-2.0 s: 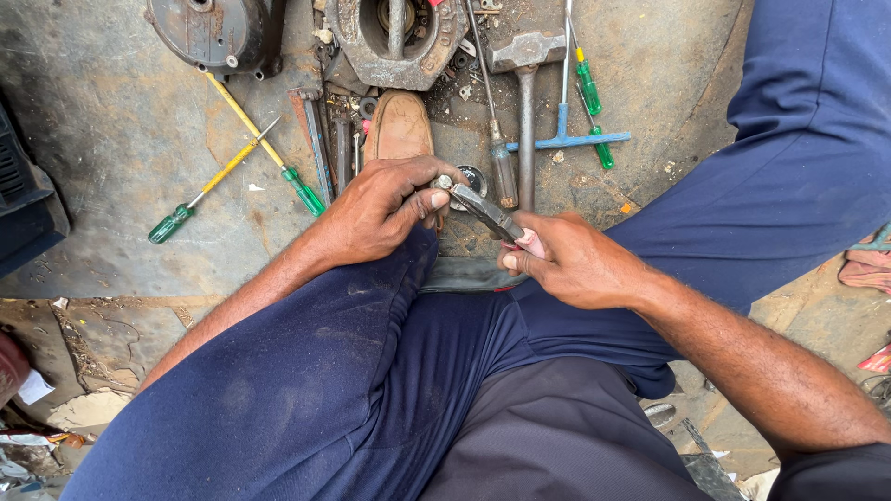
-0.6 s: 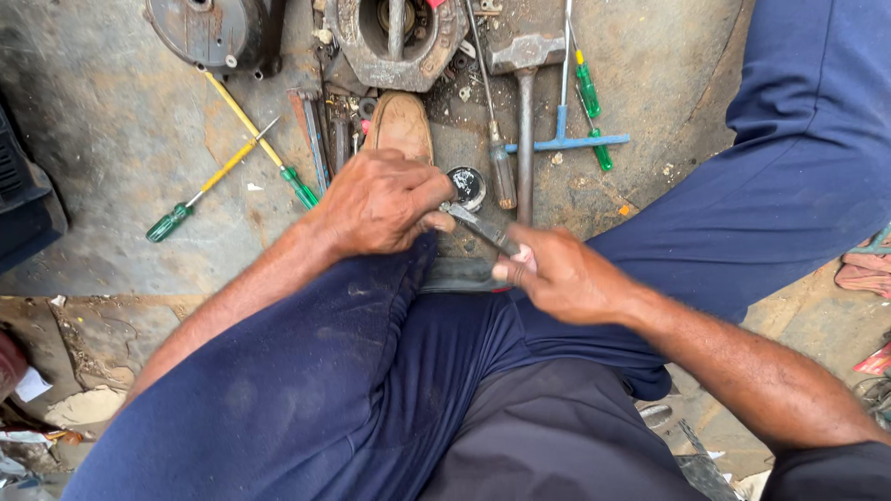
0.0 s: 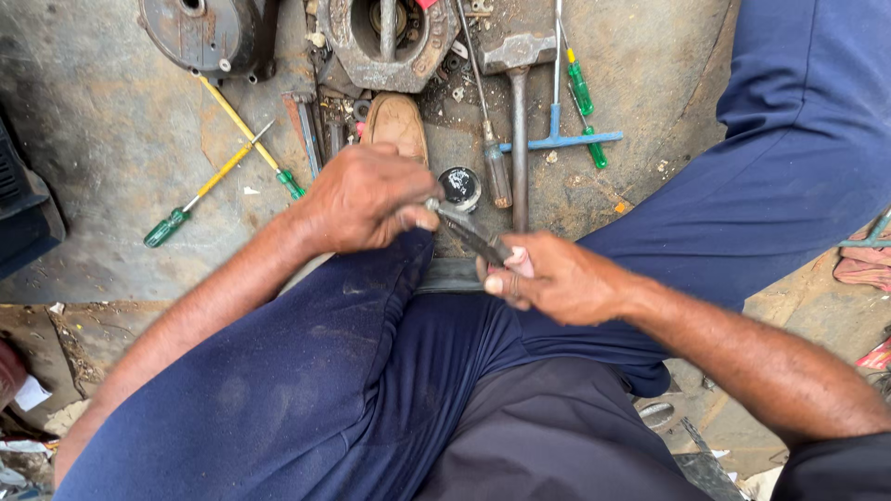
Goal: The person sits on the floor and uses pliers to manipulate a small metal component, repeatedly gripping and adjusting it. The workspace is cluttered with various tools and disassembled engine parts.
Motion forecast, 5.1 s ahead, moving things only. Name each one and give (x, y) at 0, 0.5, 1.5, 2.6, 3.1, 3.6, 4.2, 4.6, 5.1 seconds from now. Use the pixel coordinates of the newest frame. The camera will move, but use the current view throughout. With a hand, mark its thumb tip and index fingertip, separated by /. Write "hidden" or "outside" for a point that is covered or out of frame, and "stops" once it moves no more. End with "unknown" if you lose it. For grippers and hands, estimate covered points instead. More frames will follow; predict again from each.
pliers with red and pink handles: (493, 249) (540, 179) (487, 236) (499, 228) (498, 231) (497, 233) (507, 235) (508, 201) (492, 193)
small metal component: (432, 205) (375, 135) (404, 167) (436, 160) (440, 169) (438, 174) (422, 153) (422, 149) (428, 151)
left hand: (445, 224)/(431, 201) (380, 137)/(408, 132) (432, 182)/(434, 179) (434, 170)/(447, 162) (439, 181)/(446, 167) (438, 185)/(437, 168) (424, 163)/(424, 156) (422, 157)/(432, 138) (417, 153)/(427, 140)
right hand: (486, 286)/(492, 288) (534, 208)/(538, 223) (489, 268)/(467, 245) (510, 268)/(481, 229) (508, 268)/(481, 240) (505, 271)/(489, 255) (502, 266)/(502, 256) (519, 231)/(515, 187) (505, 219)/(502, 168)

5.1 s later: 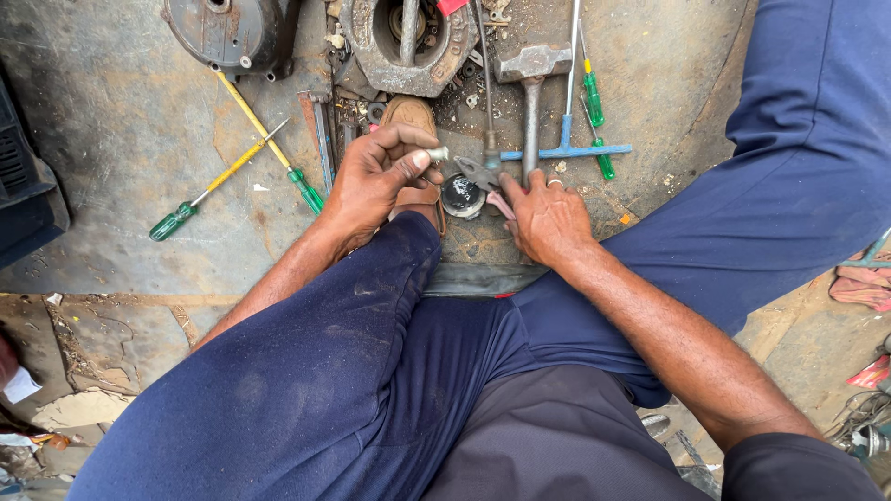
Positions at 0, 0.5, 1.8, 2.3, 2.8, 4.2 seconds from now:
pliers with red and pink handles: (497, 199) hidden (471, 221) stops
small metal component: (437, 154) (447, 163) (425, 129) (425, 124) (432, 128) (432, 127)
left hand: (426, 156)/(436, 144) (436, 165)/(434, 153) (424, 139)/(424, 118) (417, 135)/(413, 116) (427, 140)/(416, 117) (421, 136)/(421, 122)
right hand: (508, 225)/(506, 174) (458, 174)/(457, 157) (434, 117)/(429, 99) (431, 136)/(432, 116) (441, 135)/(437, 118) (444, 132)/(441, 124)

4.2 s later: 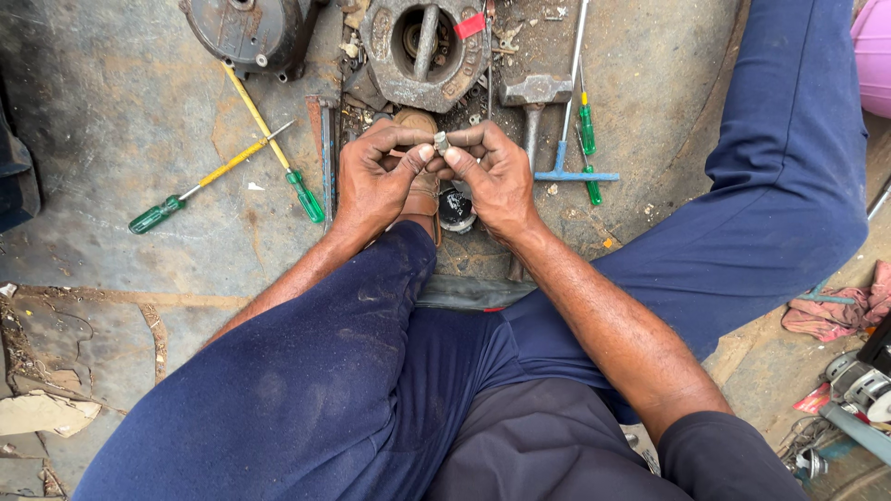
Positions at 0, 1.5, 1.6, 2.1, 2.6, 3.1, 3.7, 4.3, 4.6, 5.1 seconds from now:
pliers with red and pink handles: (494, 230) (494, 230) (494, 230) (489, 207) (485, 198) (481, 212) stops
small metal component: (441, 143) (435, 142) (432, 145) (425, 141) (422, 143) (421, 143) (425, 147) stops
right hand: (452, 149)/(449, 141) (449, 147)/(440, 140) (448, 148)/(435, 141) (484, 225)/(512, 192) (496, 227)/(507, 217) (497, 253)/(482, 235) stops

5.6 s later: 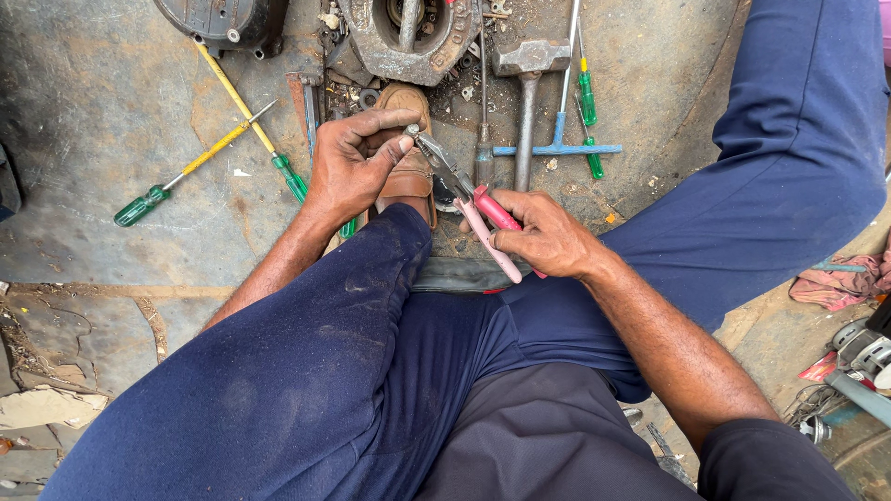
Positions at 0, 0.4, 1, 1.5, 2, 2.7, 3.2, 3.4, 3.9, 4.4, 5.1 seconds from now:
pliers with red and pink handles: (475, 200) (475, 201) (475, 211) (477, 214) (478, 218) (484, 226) (465, 217) (465, 219) (470, 224) (477, 234) (476, 224)
small metal component: (412, 131) (413, 133) (418, 140) (428, 143) (430, 151) (365, 110) (413, 138) (414, 143) (423, 152) (425, 171) (430, 155)
left hand: (410, 142)/(413, 114) (411, 144)/(414, 117) (420, 146)/(428, 131) (423, 146)/(432, 133) (428, 155)/(434, 139) (363, 110)/(379, 99) (410, 144)/(416, 123) (413, 151)/(419, 128) (421, 162)/(433, 143) (420, 174)/(434, 162) (426, 157)/(433, 142)
right hand: (497, 243)/(479, 222) (495, 240)/(474, 224) (467, 239)/(465, 220) (456, 230)/(464, 237) (463, 237)/(474, 245) (462, 242)/(467, 240) (450, 240)/(451, 236) (450, 243)/(449, 238) (446, 240)/(452, 250) (454, 251)/(462, 253) (451, 239)/(456, 244)

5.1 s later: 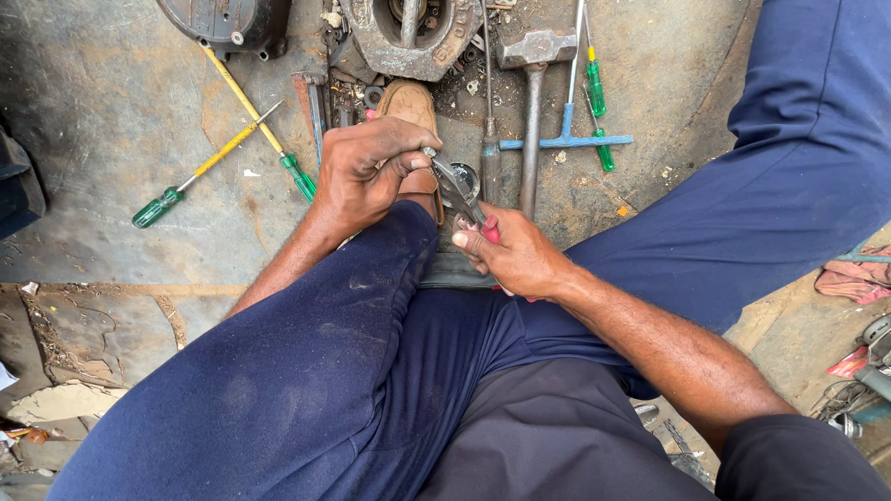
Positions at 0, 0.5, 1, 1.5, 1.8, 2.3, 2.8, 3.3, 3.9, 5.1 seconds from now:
pliers with red and pink handles: (479, 220) (475, 221) (495, 197) (466, 211) (467, 208) (467, 210) (471, 204) (458, 218) (462, 222) (477, 217)
small metal component: (429, 152) (425, 153) (392, 135) (411, 139) (412, 140) (409, 137) (415, 138) (412, 149) (422, 143) (429, 144)
left hand: (426, 154)/(431, 139) (423, 156)/(432, 139) (393, 142)/(400, 118) (404, 145)/(413, 124) (404, 145)/(417, 124) (403, 141)/(413, 121) (411, 148)/(418, 123) (422, 150)/(418, 134) (421, 145)/(428, 131) (424, 150)/(432, 144)
right hand: (455, 235)/(461, 240) (457, 237)/(468, 240) (482, 218)/(483, 212) (458, 235)/(458, 225) (456, 231)/(455, 227) (455, 231)/(455, 225) (450, 226)/(463, 228) (434, 229)/(445, 234) (437, 241)/(441, 245) (454, 235)/(459, 241)

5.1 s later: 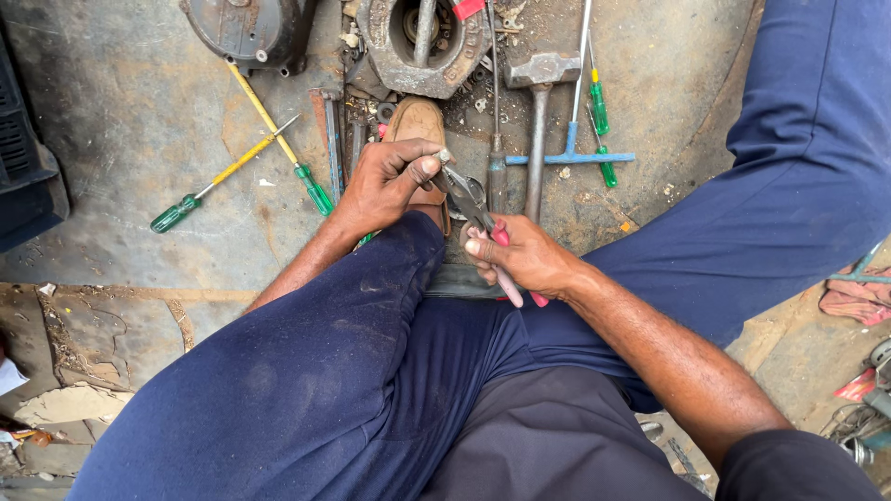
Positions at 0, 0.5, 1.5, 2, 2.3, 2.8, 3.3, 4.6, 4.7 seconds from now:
pliers with red and pink handles: (487, 227) (482, 233) (482, 228) (488, 226) (485, 194) (480, 87) (400, 101) (350, 130) (362, 136)
small metal component: (443, 156) (436, 159) (438, 149) (435, 151) (445, 115) outside (429, 8) hidden hidden
left hand: (437, 161)/(445, 156) (433, 167)/(435, 153) (434, 155)/(440, 141) (428, 152)/(437, 139) (432, 145)/(436, 108) (463, 182)/(449, 123) (411, 145)/(397, 129) (363, 170)/(332, 169) (380, 172)/(357, 150)
right hand: (464, 243)/(469, 250) (465, 248)/(465, 256) (458, 244)/(464, 250) (464, 243)/(473, 244) (463, 212)/(467, 215) (457, 89)/(447, 93) (426, 138)/(449, 88) (461, 158)/(462, 143) (464, 124)/(467, 103)

